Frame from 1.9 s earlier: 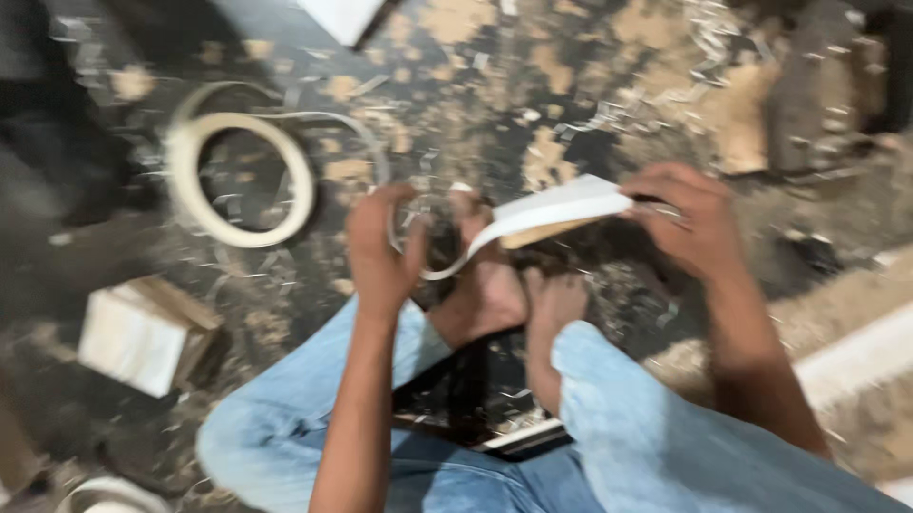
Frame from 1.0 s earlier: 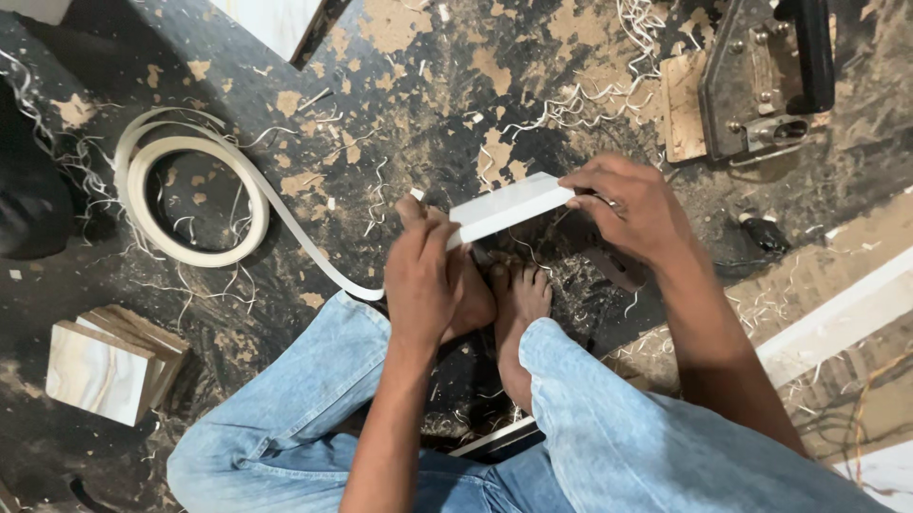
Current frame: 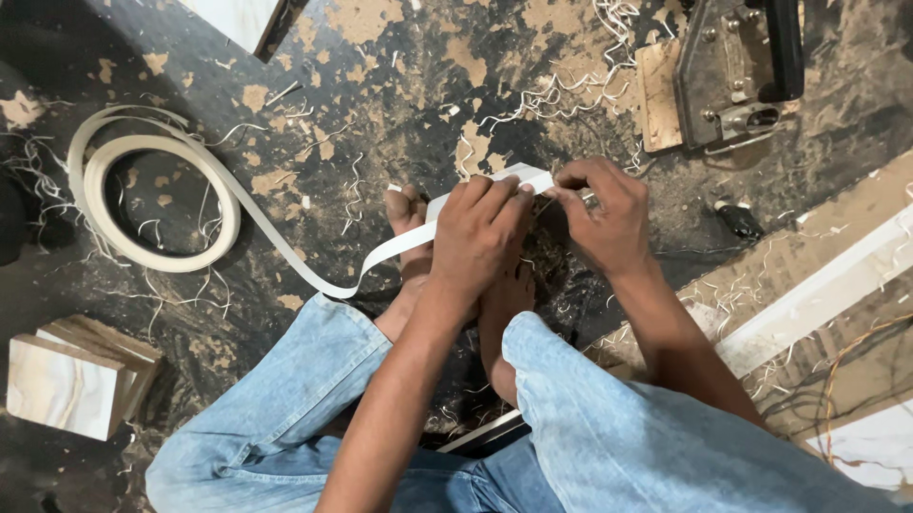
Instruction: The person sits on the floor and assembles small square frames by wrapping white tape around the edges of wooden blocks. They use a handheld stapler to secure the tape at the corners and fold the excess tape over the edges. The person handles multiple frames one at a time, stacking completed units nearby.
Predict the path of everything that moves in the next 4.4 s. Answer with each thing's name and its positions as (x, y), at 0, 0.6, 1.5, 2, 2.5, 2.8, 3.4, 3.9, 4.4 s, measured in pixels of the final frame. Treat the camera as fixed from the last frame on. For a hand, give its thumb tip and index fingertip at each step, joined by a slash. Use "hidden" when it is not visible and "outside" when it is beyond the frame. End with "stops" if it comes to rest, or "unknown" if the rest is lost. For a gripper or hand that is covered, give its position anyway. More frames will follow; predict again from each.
white laminated square wooden block: (496, 192) (497, 191) (460, 206) (434, 222) (435, 222) (433, 224) (438, 217) (451, 206) (458, 202)
white edge banding strip: (282, 248) (269, 248) (261, 245) (248, 247) (243, 247) (239, 249) (244, 242) (244, 228) (237, 221)
metal clothes iron with black handle: (735, 71) (720, 90) (524, 195) (469, 212) (461, 216) (460, 220) (474, 214) (530, 189) (529, 194)
left hand: (523, 211)/(525, 189) (529, 199)/(519, 199) (458, 229)/(458, 206) (433, 224)/(426, 222) (433, 223)/(427, 221) (435, 226)/(425, 224) (435, 221)/(424, 221) (442, 222)/(425, 192) (451, 214)/(438, 193)
right hand: (560, 184)/(560, 182) (725, 46)/outside (511, 161)/(502, 131) (447, 185)/(441, 153) (444, 187)/(437, 152) (443, 187)/(434, 153) (455, 180)/(448, 145) (513, 143)/(507, 109) (503, 147)/(497, 110)

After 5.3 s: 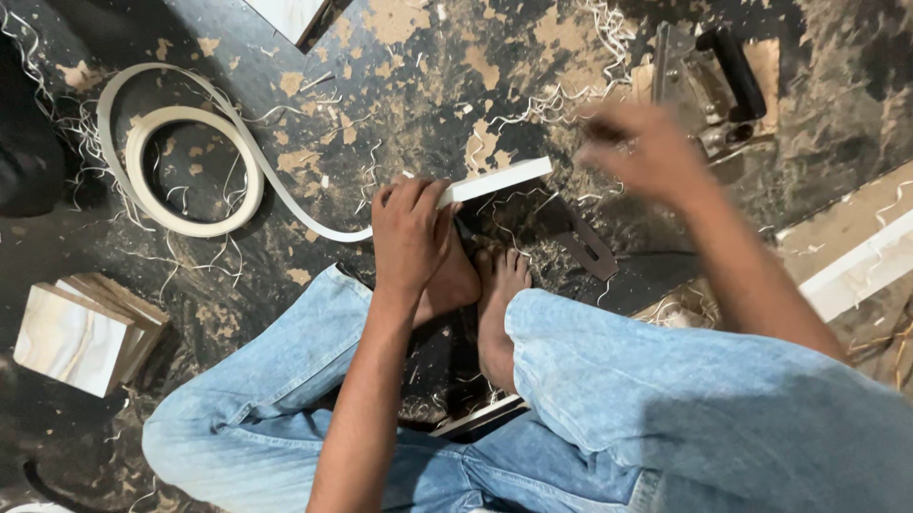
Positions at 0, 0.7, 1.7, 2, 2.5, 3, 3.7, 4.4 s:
white laminated square wooden block: (492, 182) (494, 180) (499, 181) (482, 187) (498, 180) (504, 177) (460, 174) (498, 185)
white edge banding strip: (278, 188) (282, 195) (279, 194) (277, 192) (280, 193) (279, 193) (259, 142) (255, 216)
left hand: (457, 206)/(447, 185) (460, 206)/(453, 188) (455, 204)/(450, 183) (463, 202)/(451, 185) (510, 165)/(489, 174) (482, 145)/(478, 165) (453, 193)/(431, 150) (465, 213)/(458, 191)
right hand: (599, 142)/(605, 110) (545, 181)/(546, 148) (458, 197)/(440, 146) (495, 195)/(495, 133) (520, 163)/(517, 134) (523, 185)/(516, 138) (497, 179)/(488, 160) (541, 189)/(525, 171)

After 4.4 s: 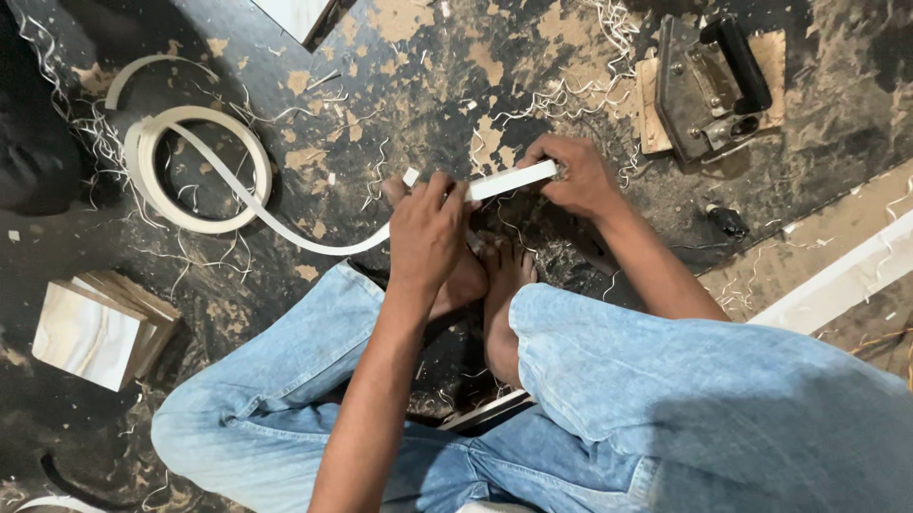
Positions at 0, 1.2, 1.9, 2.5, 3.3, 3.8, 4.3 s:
white laminated square wooden block: (502, 181) (523, 178) (510, 177) (510, 180) (497, 185) (482, 192) (467, 196)
white edge banding strip: (264, 214) (270, 208) (253, 197) (255, 199) (265, 205) (264, 197) (254, 192)
metal clothes iron with black handle: (710, 88) (702, 90) (591, 170) (596, 171) (539, 169) (517, 182) (492, 191)
left hand: (470, 208)/(462, 187) (525, 192)/(524, 168) (531, 189)/(529, 172) (537, 192)/(532, 174) (476, 205)/(475, 186) (473, 198)/(469, 183) (468, 191)/(471, 183)
right hand: (545, 185)/(528, 167) (713, 44)/outside (614, 103)/(588, 105) (631, 108)/(606, 109) (537, 129)/(551, 95) (494, 149)/(493, 140) (458, 152)/(463, 137)

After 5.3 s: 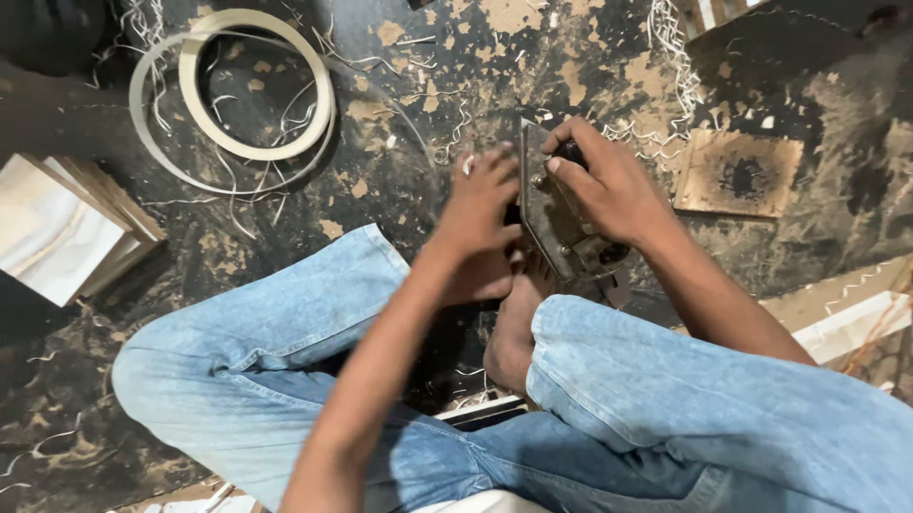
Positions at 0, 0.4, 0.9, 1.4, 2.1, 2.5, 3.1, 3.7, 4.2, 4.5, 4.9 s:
white laminated square wooden block: (552, 204) (566, 205) (560, 207) (552, 205) (560, 201) (560, 201) (555, 211) (561, 204) (543, 195) (529, 200) (540, 175)
metal clothes iron with black handle: (568, 202) (729, 184) (762, 170) stops
left hand: (516, 219)/(522, 174) (506, 213)/(526, 194) (502, 219)/(519, 198) (505, 217)/(520, 197) (527, 217)/(523, 194) (526, 217)/(523, 190) (574, 214)/(580, 166) (539, 217)/(546, 157) (530, 224)/(546, 147) (505, 212)/(518, 179) (509, 195)/(512, 179)
right hand: (551, 159)/(551, 151) (779, 131)/(745, 124) (680, 145)/(628, 179) (597, 140)/(603, 192) (577, 219)/(586, 195) (574, 215)/(585, 199) (569, 217)/(582, 210) (572, 217)/(579, 196) (545, 206)/(549, 158) (536, 220)/(538, 160) (542, 215)/(561, 175)

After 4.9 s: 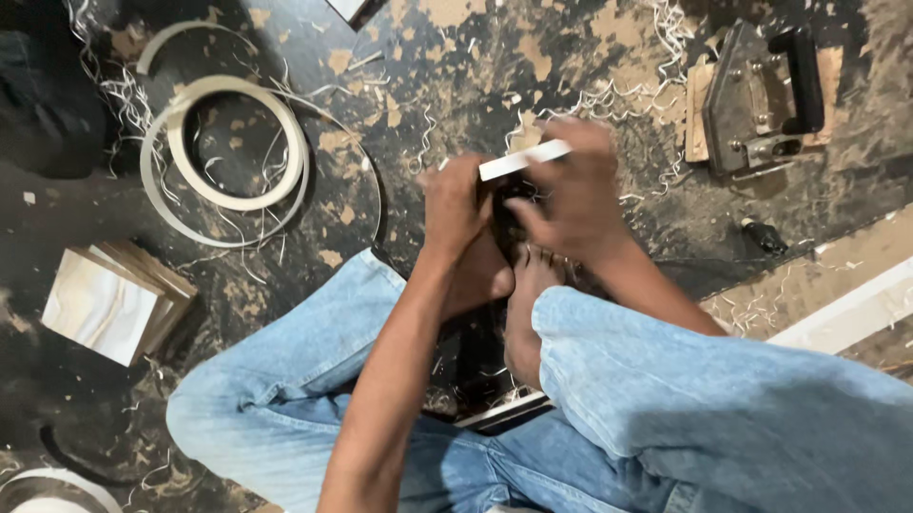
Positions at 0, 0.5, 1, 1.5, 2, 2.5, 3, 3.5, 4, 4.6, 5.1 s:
white laminated square wooden block: (522, 160) (516, 149) (517, 161) (517, 161) (551, 198) (574, 215) (577, 211) (582, 199) (576, 202) (558, 156) (539, 160)
flat slotted metal blade: hidden (599, 248) (600, 263) (585, 263) (614, 253) (641, 226) (640, 206) (649, 193) (640, 189) (654, 254) (586, 260)
left hand: (495, 187)/(495, 169) (555, 191)/(550, 163) (578, 235)/(582, 229) (484, 179)/(450, 104) (583, 190)/(581, 140) (606, 195)/(610, 154) (602, 210)/(609, 157) (598, 207)/(605, 155) (590, 202)/(590, 157) (559, 232)/(588, 183) (541, 175)/(519, 100)
right hand: (528, 202)/(532, 158) (602, 212)/(604, 207) (607, 233)/(601, 231) (587, 218)/(584, 209) (618, 205)/(613, 192) (629, 178)/(620, 170) (614, 182)/(609, 167) (612, 179)/(605, 160) (601, 180)/(593, 164) (644, 194)/(641, 194) (588, 213)/(586, 206)

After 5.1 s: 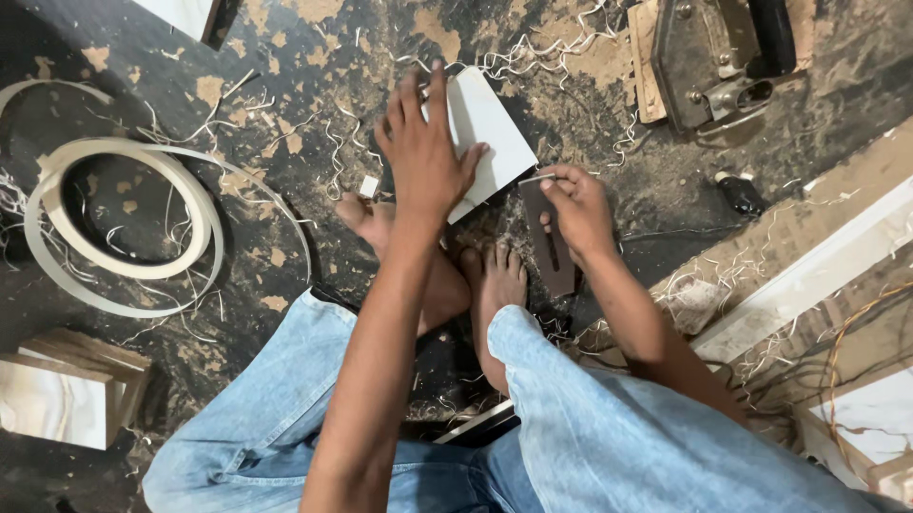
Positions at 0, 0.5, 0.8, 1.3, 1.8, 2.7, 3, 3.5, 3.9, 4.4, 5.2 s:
white laminated square wooden block: (474, 140) (473, 141) (473, 141) (473, 142) (478, 177) (487, 181) (489, 186) (484, 160) outside stops
white edge banding strip: (240, 171) (240, 171) (240, 171) (240, 171) (240, 171) (240, 171) (240, 171) (240, 171) (240, 171) (137, 198) (107, 342)
flat slotted metal blade: (549, 237) (562, 229) (554, 229) (567, 203) (561, 216) (622, 112) (542, 80) (575, 212) (558, 188) (548, 188) (558, 180)
left hand: (481, 153)/(434, 75) (492, 149)/(447, 69) (492, 150)/(454, 66) (493, 153)/(469, 62) (515, 173)/(532, 118) (472, 164)/(441, 114) (465, 163)/(439, 117) (458, 171)/(421, 138) (302, 82)/(289, 63) (256, 215)/(240, 202) (149, 344)/(44, 370)
right hand: (544, 183)/(541, 174) (544, 168)/(545, 175) (552, 176)/(548, 168) (542, 163)/(540, 151) (537, 170)/(538, 161) (535, 131)/(512, 120) (447, 105)/(449, 90) (557, 166)/(554, 155) (553, 172)/(561, 155) (549, 151)/(551, 156) (555, 159)/(561, 153)

